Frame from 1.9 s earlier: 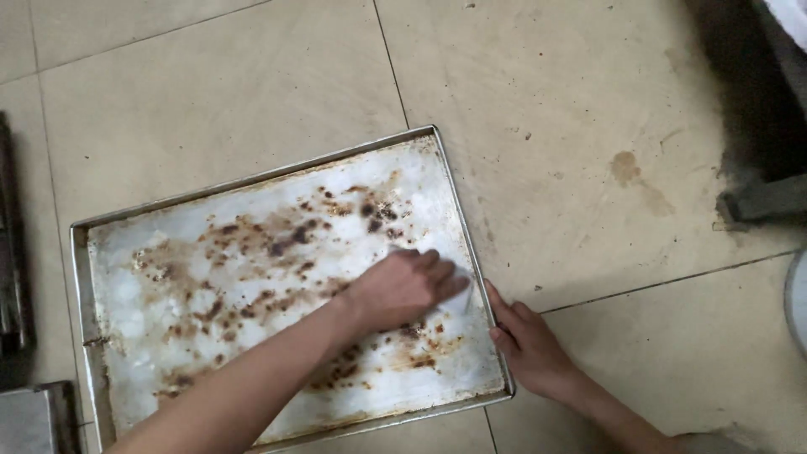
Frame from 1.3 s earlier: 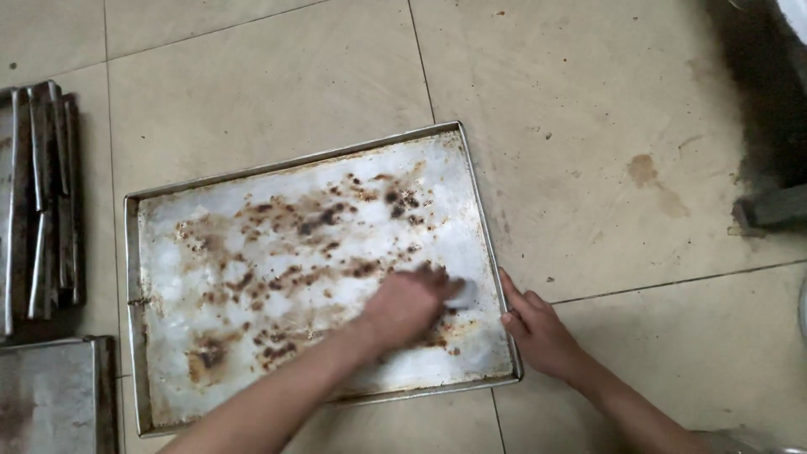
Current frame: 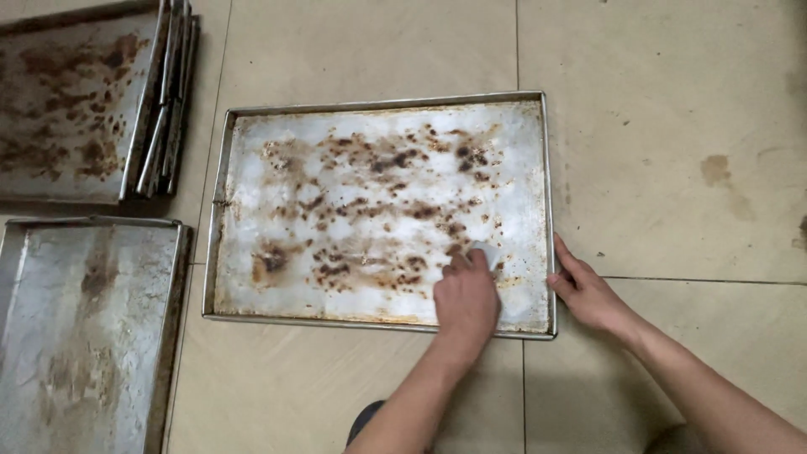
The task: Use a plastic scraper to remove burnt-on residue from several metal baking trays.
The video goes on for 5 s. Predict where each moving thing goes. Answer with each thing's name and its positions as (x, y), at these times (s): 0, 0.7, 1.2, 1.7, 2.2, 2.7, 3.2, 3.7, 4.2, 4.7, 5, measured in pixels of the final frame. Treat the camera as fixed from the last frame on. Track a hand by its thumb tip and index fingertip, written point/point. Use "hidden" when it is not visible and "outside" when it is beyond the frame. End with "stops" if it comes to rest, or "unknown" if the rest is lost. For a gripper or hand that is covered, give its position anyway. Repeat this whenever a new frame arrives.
metal baking tray with dark burnt spots: (381, 214) (395, 206) (390, 200) (389, 200) (392, 224) (385, 278) (650, 161) stops
white plastic scraper: (480, 256) (522, 276) (420, 265) (524, 256) (526, 258) (530, 266) (750, 229) hidden hidden hidden hidden
left hand: (471, 272)/(463, 256) (497, 279)/(504, 260) (429, 277)/(402, 251) (527, 274)/(507, 248) (527, 255)/(503, 222) (527, 254)/(504, 221) (726, 205)/(693, 156) unknown
right hand: (547, 278)/(551, 235) (545, 288)/(540, 244) (547, 295)/(539, 247) (544, 294)/(539, 244) (562, 273)/(554, 231) (599, 267)/(573, 227) (622, 266)/(596, 254) (741, 306)/(691, 281) (754, 304)/(716, 275) (745, 297)/(705, 269) (603, 239)/(605, 222)

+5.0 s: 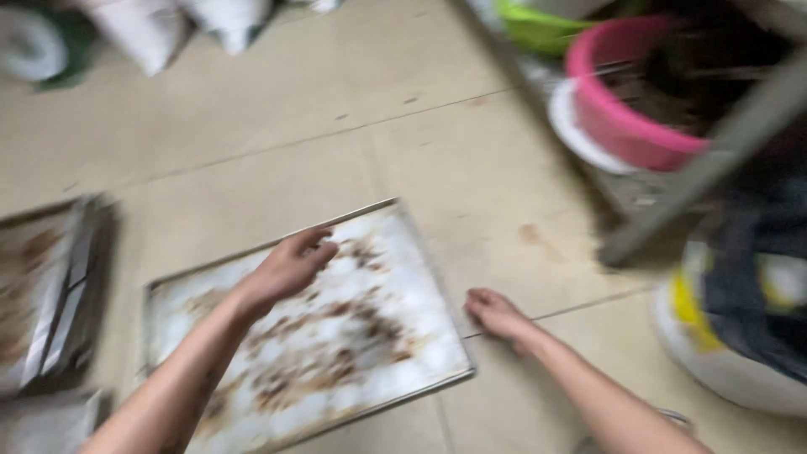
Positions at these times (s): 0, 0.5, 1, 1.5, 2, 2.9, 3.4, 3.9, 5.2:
metal baking tray with dark burnt spots: (309, 334) (246, 351) (71, 244) (22, 252) outside outside stops
metal baking tray with a brown central streak: (50, 426) (50, 426) (50, 426) (50, 426) (50, 426) (50, 426) outside outside outside
left hand: (342, 244)/(329, 236) outside (122, 440)/(117, 433) (129, 452)/(128, 445) outside outside/(161, 453) outside outside unknown
right hand: (467, 303)/(469, 292) (401, 285)/(413, 295) (397, 138)/(408, 160) (330, 206)/(328, 191) unknown

